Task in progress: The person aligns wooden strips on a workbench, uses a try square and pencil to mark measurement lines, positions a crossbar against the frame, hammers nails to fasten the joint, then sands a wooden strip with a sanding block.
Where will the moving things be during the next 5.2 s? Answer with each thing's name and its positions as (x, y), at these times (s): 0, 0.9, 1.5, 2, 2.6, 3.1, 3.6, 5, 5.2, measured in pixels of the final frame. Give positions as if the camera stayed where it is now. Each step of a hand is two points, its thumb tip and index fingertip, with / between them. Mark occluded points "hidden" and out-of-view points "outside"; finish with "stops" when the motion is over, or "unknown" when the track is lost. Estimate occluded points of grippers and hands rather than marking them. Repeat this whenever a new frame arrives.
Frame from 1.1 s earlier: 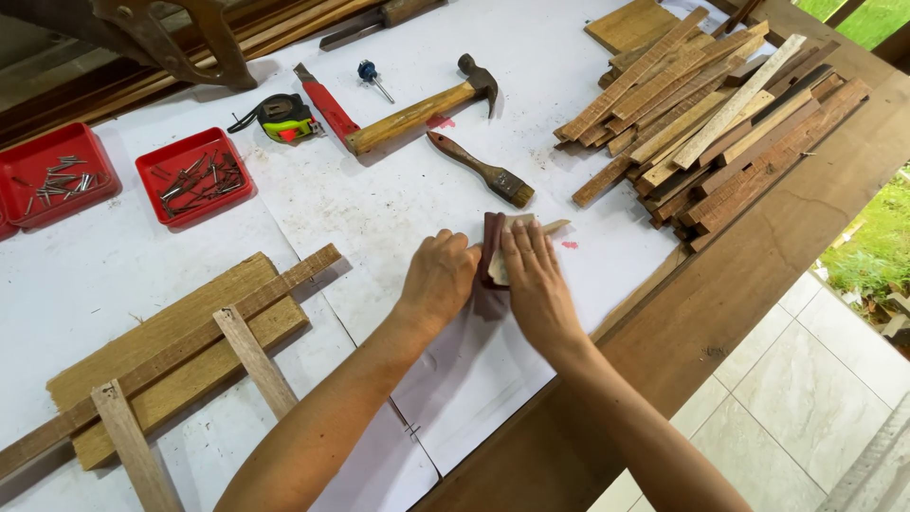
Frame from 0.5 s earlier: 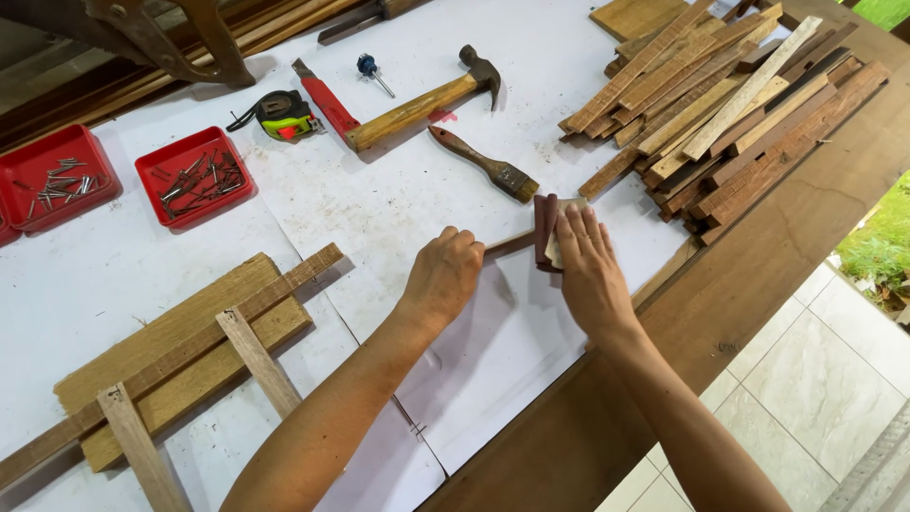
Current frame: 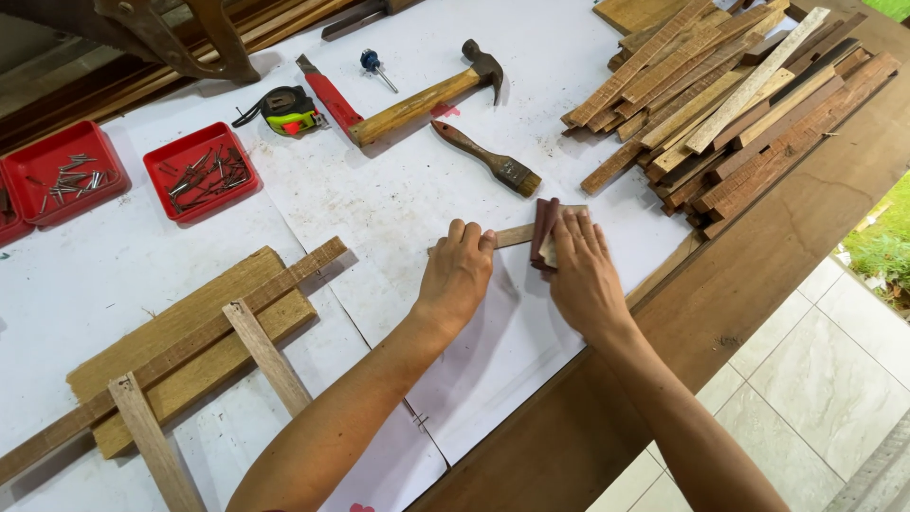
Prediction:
maroon sandpaper sanding block: (555, 235) (507, 254) (488, 268) (481, 251) (440, 264) (432, 270) (327, 324) outside outside
short light wooden strip: (509, 238) (511, 238) (498, 247) (508, 243) (506, 250) (485, 258) (382, 300) outside outside
left hand: (484, 252)/(482, 238) (465, 270)/(471, 243) (512, 271)/(482, 257) (505, 257)/(485, 242) (466, 282)/(452, 252) (459, 295)/(442, 257) (367, 347)/(337, 307) outside outside
right hand: (558, 259)/(562, 213) (519, 285)/(506, 228) (509, 319)/(487, 252) (538, 260)/(525, 233) (523, 247)/(528, 246) (500, 262)/(495, 244) (403, 296)/(388, 284) outside outside

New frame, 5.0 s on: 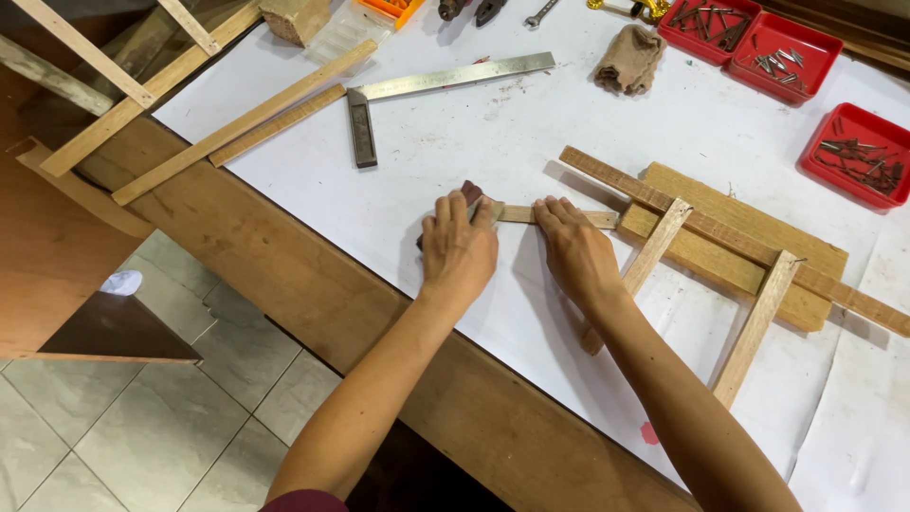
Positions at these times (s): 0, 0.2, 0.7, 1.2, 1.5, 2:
maroon sandpaper sanding block: (464, 215) (480, 216) (489, 208) (457, 210) (480, 209) (446, 211)
short light wooden strip: (528, 215) (533, 214) (533, 209) (522, 211) (523, 209) (502, 211)
left hand: (490, 232)/(484, 203) (509, 227)/(503, 202) (506, 224)/(507, 194) (479, 227)/(475, 199) (494, 225)/(500, 197) (472, 227)/(467, 199)
right hand: (551, 222)/(538, 199) (555, 221)/(536, 201) (553, 218)/(534, 196) (540, 217)/(528, 201) (539, 216)/(525, 199) (521, 220)/(506, 200)

